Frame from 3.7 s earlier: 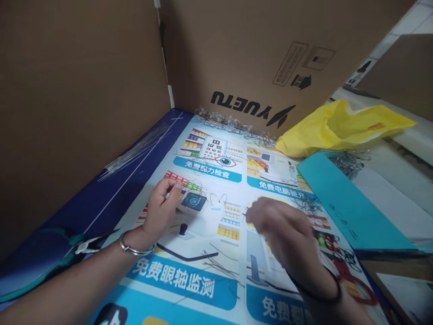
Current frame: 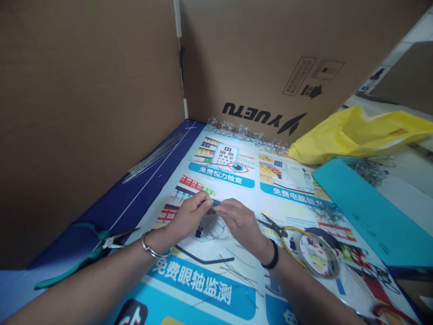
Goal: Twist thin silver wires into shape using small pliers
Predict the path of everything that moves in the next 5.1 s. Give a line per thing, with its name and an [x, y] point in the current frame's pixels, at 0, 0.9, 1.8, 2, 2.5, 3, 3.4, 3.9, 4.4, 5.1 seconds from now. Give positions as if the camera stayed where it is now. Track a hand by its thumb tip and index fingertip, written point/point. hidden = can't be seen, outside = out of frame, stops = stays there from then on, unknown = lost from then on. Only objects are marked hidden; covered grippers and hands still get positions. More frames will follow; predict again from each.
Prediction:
left hand: [212, 200]/[208, 210] [212, 203]/[209, 211] [213, 214]/[216, 215] [213, 213]/[215, 216] [211, 212]/[213, 219] [210, 214]/[211, 222] [211, 213]/[212, 221] [210, 214]/[214, 221] [210, 211]/[212, 215] [213, 212]/[216, 216]
right hand: [221, 212]/[213, 210] [222, 213]/[215, 211] [224, 209]/[218, 207] [224, 208]/[218, 207] [224, 209]/[217, 207] [223, 211]/[215, 205] [223, 209]/[216, 206] [223, 209]/[218, 199] [297, 243]/[292, 221] [282, 233]/[273, 221]

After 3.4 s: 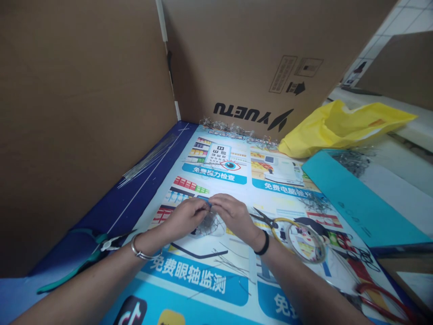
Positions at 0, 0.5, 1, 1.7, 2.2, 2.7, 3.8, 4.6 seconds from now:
yellow-handled needle-nose pliers: [272, 223] [272, 223] [272, 223] [265, 218] [235, 216] stops
right hand: [215, 206]/[208, 204] [215, 206]/[210, 197] [286, 233]/[281, 212] [272, 224]/[264, 214] [233, 226]/[236, 213] [232, 228]/[237, 217] [232, 226]/[240, 230] [233, 228]/[239, 218]

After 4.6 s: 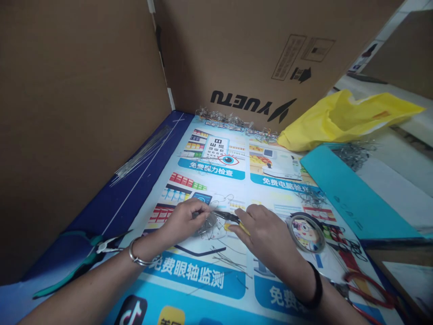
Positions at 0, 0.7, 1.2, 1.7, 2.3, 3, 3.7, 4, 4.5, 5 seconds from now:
yellow-handled needle-nose pliers: [233, 218] [232, 219] [231, 220] [233, 220] [232, 219] [233, 218] [244, 215] stops
right hand: [232, 226]/[237, 216] [231, 227]/[237, 217] [231, 227]/[238, 222] [232, 226]/[240, 224] [231, 225]/[238, 221] [231, 225]/[235, 215] [247, 218]/[247, 206] [247, 220]/[244, 210] [254, 216]/[248, 209] [249, 217]/[245, 208]

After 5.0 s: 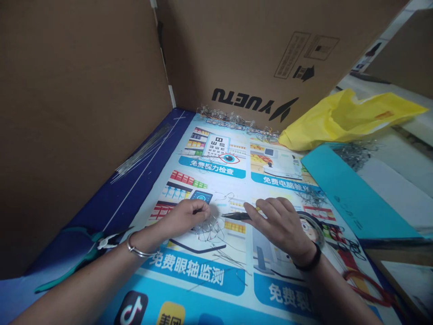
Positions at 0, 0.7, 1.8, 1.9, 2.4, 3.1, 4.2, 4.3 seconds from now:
yellow-handled needle-nose pliers: [243, 216] [235, 208] [234, 218] stops
right hand: [250, 215]/[246, 207] [237, 214]/[238, 200] [235, 222]/[236, 210] [235, 223]/[235, 211] [235, 221]/[237, 209] [242, 219]/[234, 210] [233, 224]/[234, 214] [234, 225]/[234, 214]

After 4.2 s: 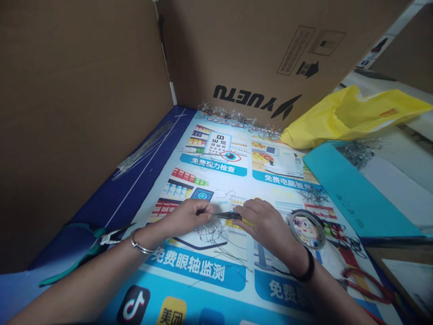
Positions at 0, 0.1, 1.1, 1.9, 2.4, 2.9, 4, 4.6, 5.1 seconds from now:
left hand: [210, 217]/[208, 222] [210, 217]/[209, 222] [212, 214]/[209, 221] [211, 214]/[209, 219] [212, 214]/[209, 220] [212, 215]/[210, 220] [212, 211]/[212, 216] [215, 210]/[212, 217] [216, 209]/[213, 217]
right hand: [235, 222]/[235, 211] [235, 223]/[235, 211] [245, 219]/[237, 208] [244, 218]/[240, 214] [236, 223]/[240, 220] [236, 224]/[237, 217] [239, 218]/[241, 212] [237, 220]/[237, 216] [243, 218]/[241, 210]

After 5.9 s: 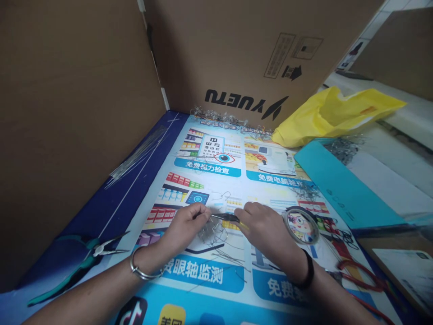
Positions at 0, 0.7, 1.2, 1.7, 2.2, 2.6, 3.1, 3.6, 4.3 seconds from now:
yellow-handled needle-nose pliers: [232, 218] [249, 210] [256, 210] [258, 211] stops
left hand: [211, 212]/[209, 220] [208, 209]/[207, 216] [211, 212]/[208, 220] [211, 215]/[208, 222] [209, 216]/[213, 212] [211, 214]/[212, 218] [203, 202]/[210, 214] [209, 212]/[211, 216] [205, 219]/[207, 226]
right hand: [239, 220]/[239, 219] [250, 216]/[250, 209] [248, 215]/[244, 204] [224, 216]/[221, 217] [215, 210]/[213, 210] [217, 214]/[215, 215] [217, 215]/[217, 216] [216, 214]/[217, 216] [222, 219]/[219, 228]

